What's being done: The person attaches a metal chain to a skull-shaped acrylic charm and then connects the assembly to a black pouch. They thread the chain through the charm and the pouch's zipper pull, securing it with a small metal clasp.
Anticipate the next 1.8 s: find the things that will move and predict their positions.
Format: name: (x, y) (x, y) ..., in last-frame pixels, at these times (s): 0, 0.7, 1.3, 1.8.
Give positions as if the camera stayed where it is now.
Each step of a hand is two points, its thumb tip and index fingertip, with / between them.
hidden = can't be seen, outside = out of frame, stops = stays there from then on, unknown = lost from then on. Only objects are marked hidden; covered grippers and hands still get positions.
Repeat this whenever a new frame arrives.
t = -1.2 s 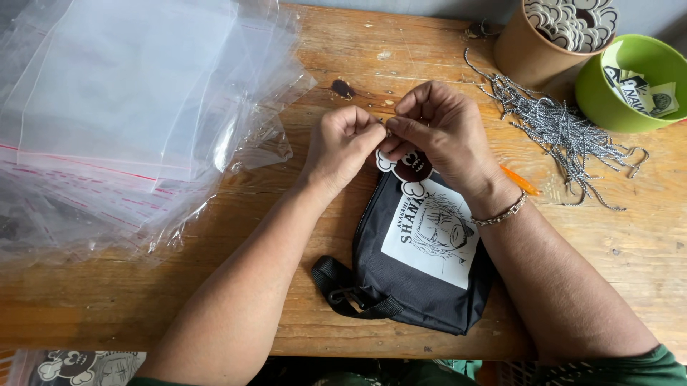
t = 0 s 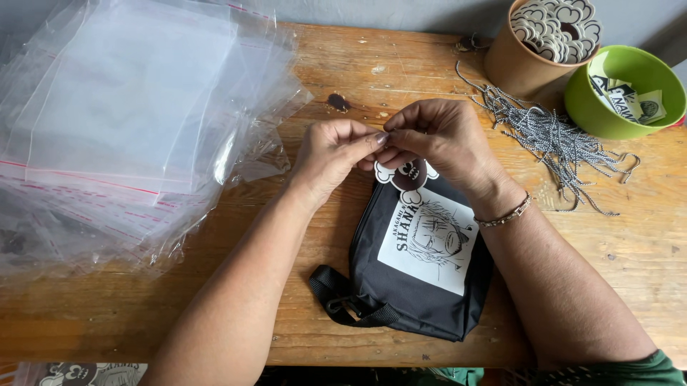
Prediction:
left hand: (389, 137)/(386, 134) (382, 144)/(380, 147) (388, 146)/(388, 139) (389, 151)/(386, 155)

